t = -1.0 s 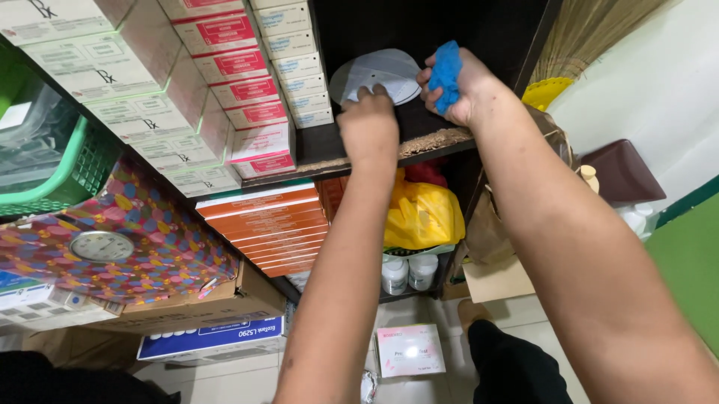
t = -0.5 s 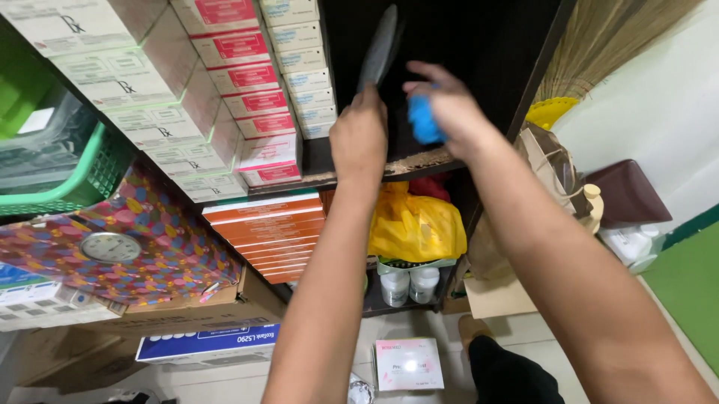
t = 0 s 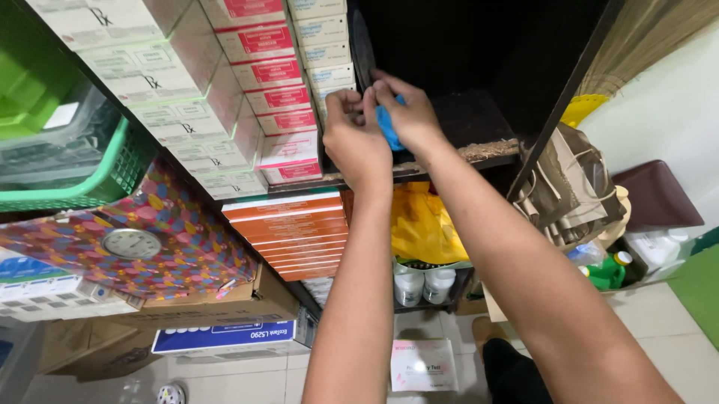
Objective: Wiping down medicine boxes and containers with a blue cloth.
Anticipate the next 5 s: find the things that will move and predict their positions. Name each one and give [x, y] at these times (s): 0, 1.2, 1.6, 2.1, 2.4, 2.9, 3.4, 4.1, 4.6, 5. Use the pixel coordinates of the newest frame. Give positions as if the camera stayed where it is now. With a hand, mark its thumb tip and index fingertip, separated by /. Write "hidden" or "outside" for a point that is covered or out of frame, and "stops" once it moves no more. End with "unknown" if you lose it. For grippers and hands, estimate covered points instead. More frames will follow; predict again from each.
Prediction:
blue cloth: [389, 126] [398, 403] [386, 393] outside [346, 376] [368, 364] [387, 336] [402, 322] [402, 329] [396, 329]
clear packet with bead bracelet and white card: hidden [341, 377] [333, 353] [334, 355] [317, 342] outside outside outside outside outside
left hand: [369, 92]/[359, 100] outside [363, 379]/[344, 381] [357, 373]/[345, 379] [341, 358]/[330, 351] [356, 368]/[369, 348] [365, 371]/[371, 344] [346, 363]/[359, 340] [329, 362]/[362, 337] [336, 367]/[360, 343]
right hand: [375, 88]/[369, 75] [377, 383]/[383, 383] [381, 389]/[386, 393] outside [360, 380]/[358, 372] [367, 381]/[367, 373] [383, 352]/[388, 347] [398, 335]/[404, 330] [397, 345]/[400, 342] [395, 339]/[398, 336]

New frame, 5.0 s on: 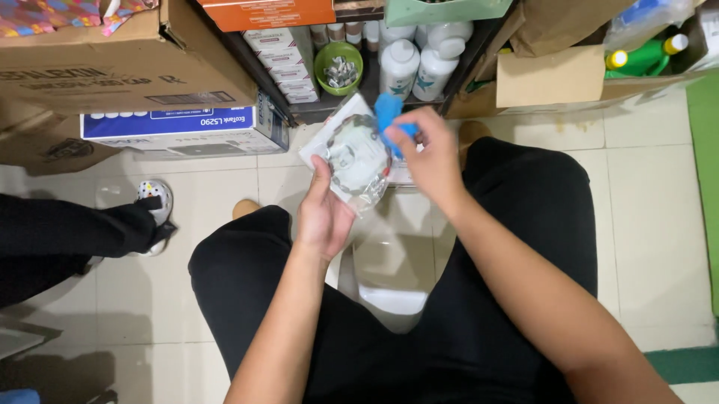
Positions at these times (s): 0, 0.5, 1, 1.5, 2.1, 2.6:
blue cloth: [391, 118] [362, 148] [340, 167] [343, 170] [371, 160] [376, 186]
clear packet with bead bracelet and white card: [353, 155] [340, 163] [342, 151] [331, 146] [311, 146] [317, 129]
left hand: [314, 154]/[344, 136] [347, 159]/[332, 140] [316, 140]/[358, 140] [301, 132]/[347, 122] [288, 138]/[314, 130] [330, 147]/[317, 122]
right hand: [389, 130]/[392, 127] [361, 164]/[361, 152] [345, 177]/[342, 176] [347, 185]/[346, 178] [379, 158]/[372, 165] [366, 160]/[367, 153]

